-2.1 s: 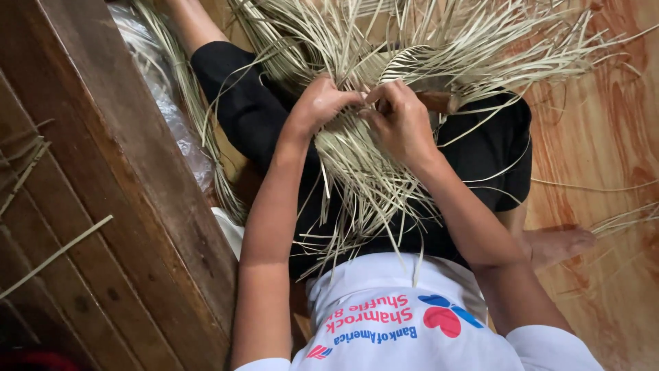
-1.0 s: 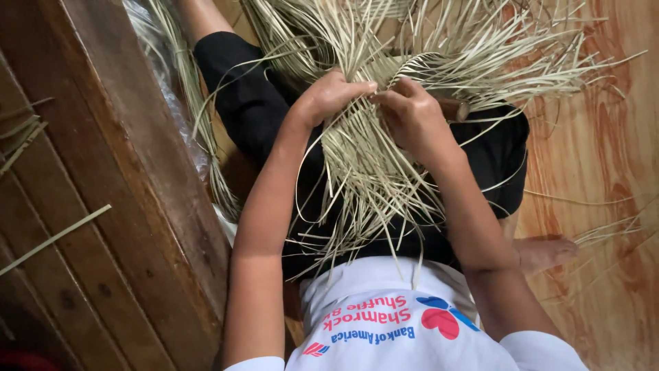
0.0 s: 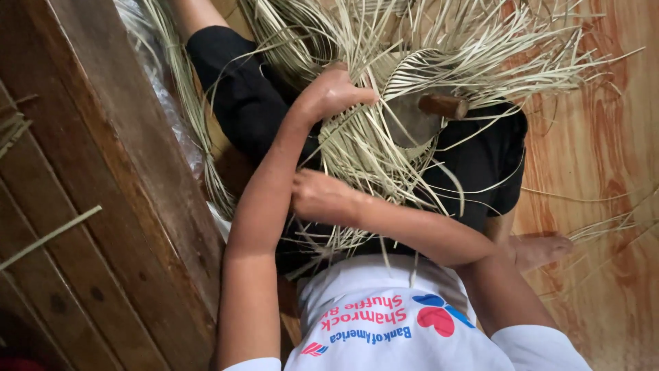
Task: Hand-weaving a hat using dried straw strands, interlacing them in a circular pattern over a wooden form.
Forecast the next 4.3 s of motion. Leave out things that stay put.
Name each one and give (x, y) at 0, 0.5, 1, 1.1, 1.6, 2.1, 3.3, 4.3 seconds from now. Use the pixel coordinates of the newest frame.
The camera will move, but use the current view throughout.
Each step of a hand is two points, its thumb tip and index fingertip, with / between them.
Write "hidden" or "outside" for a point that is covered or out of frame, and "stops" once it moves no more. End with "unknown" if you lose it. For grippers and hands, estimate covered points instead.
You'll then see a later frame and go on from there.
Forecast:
partly woven straw hat: (396, 95) (373, 99) (374, 98) (378, 96) (356, 110) (361, 105) (367, 101) (358, 99)
left hand: (371, 99)/(351, 103) (302, 115)/(302, 86) (321, 121)/(312, 124) (318, 118)/(313, 116) (309, 128)/(305, 131) (309, 126)/(311, 122) (314, 127)/(315, 122) (279, 148)/(277, 155)
right hand: (299, 202)/(294, 197) (268, 216)/(255, 208) (264, 219)/(265, 222) (277, 226)/(278, 228) (331, 107)/(331, 105) (315, 122)/(318, 114) (318, 120)/(323, 115) (312, 122)/(315, 119)

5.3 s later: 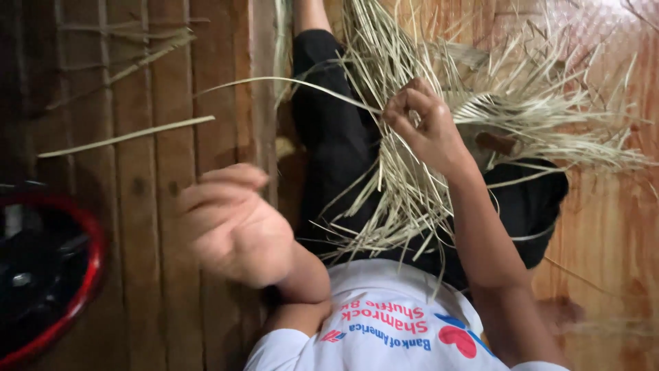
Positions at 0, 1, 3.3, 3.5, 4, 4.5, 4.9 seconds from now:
partly woven straw hat: (453, 129) (432, 160) (422, 139) stops
thin straw strand: (283, 79) (263, 129) (308, 155) (300, 152) (313, 151) (318, 151) (325, 133)
left hand: (250, 232)/(233, 206) (180, 169)/(186, 163) (281, 160)/(279, 167) (297, 153)/(298, 159) (314, 153)/(311, 154) (320, 153)/(317, 155) (324, 133)/(321, 137)
right hand: (386, 117)/(389, 118) (354, 118)/(349, 111) (322, 140)/(321, 138) (322, 144)/(320, 142) (319, 148)/(323, 146) (324, 149)/(327, 146) (328, 133)/(324, 126)

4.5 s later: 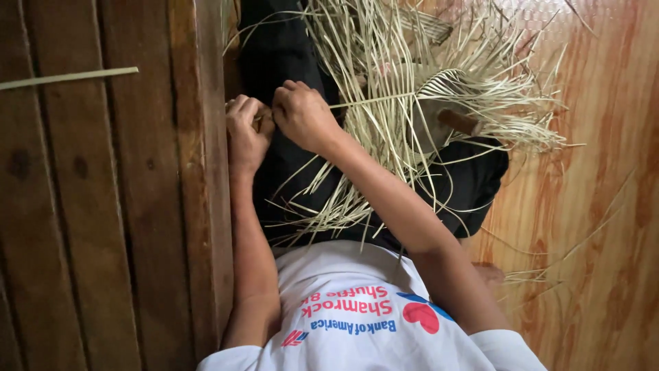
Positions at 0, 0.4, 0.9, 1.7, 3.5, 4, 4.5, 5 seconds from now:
thin straw strand: (268, 113) (281, 93) (342, 64) (270, 91) (80, 87) (66, 96) stops
left hand: (271, 116)/(267, 118) (282, 95)/(278, 100) (341, 87)/(324, 79) (161, 202)/(151, 199) unknown
right hand: (275, 111)/(280, 107) (282, 91)/(276, 81) (331, 84)/(324, 76) (460, 50)/(451, 48) (101, 104)/(85, 78) (241, 37)/(233, 14) (114, 105)/(120, 96) (420, 47)/(423, 27)

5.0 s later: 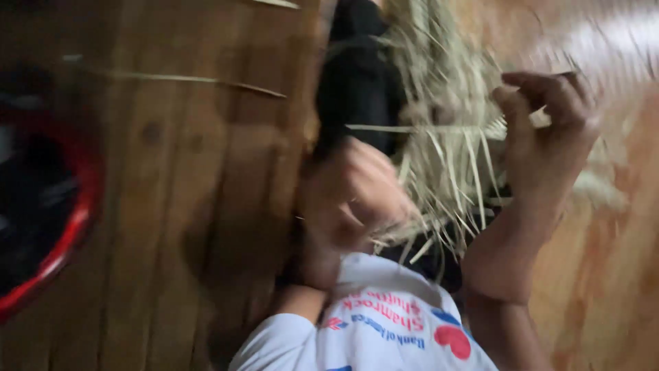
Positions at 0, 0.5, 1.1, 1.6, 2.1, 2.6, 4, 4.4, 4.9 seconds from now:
partly woven straw hat: (474, 149) (476, 146) (469, 138) (467, 141) (468, 140) (467, 142) (465, 142) (459, 143) (456, 147)
left hand: (386, 206)/(386, 218) (411, 140)/(405, 143) (399, 125)/(399, 121) (405, 133)/(407, 132) (409, 135)/(409, 134) (406, 135)/(409, 135) (403, 140)/(406, 142) (406, 141)/(410, 142) (408, 148)/(414, 141)
right hand: (500, 97)/(507, 81) (457, 134)/(459, 129) (429, 130)/(437, 123) (424, 133)/(430, 129) (425, 134)/(430, 128) (426, 133)/(432, 129) (479, 109)/(488, 105) (453, 134)/(457, 132) (433, 128)/(427, 119)

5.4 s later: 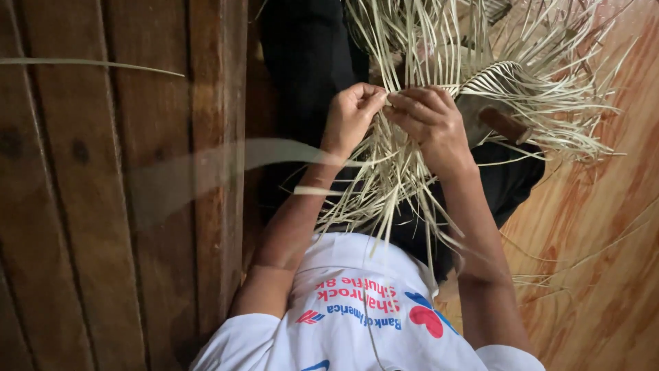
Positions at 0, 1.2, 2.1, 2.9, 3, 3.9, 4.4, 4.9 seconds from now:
partly woven straw hat: (438, 105) (439, 109) (443, 108) (444, 111) stops
left hand: (381, 99)/(385, 97) (383, 103)/(389, 99) (394, 99)/(389, 106) (387, 127)/(389, 95) (390, 106)/(389, 95) (394, 102)/(390, 101) (396, 99)/(387, 109) (405, 100)/(390, 112)
right hand: (388, 116)/(390, 115) (393, 84)/(394, 84) (392, 126)/(390, 122) (422, 70)/(420, 68) (427, 65)/(417, 80) (404, 133)/(401, 121) (409, 100)/(405, 101) (427, 122)/(426, 112)

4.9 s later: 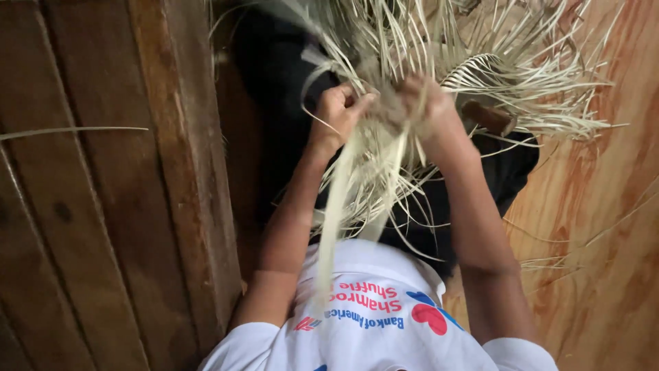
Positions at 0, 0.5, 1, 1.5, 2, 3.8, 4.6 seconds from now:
left hand: (381, 94)/(370, 109) (391, 100)/(369, 117) (379, 103)/(382, 83) (378, 99)/(379, 94) (379, 96)/(381, 84) (386, 99)/(384, 75) (385, 100)/(386, 90)
right hand: (401, 115)/(400, 104) (390, 124)/(380, 116) (402, 77)/(405, 76) (385, 123)/(379, 114) (419, 53)/(421, 40) (412, 80)/(406, 68) (396, 95)/(398, 85)

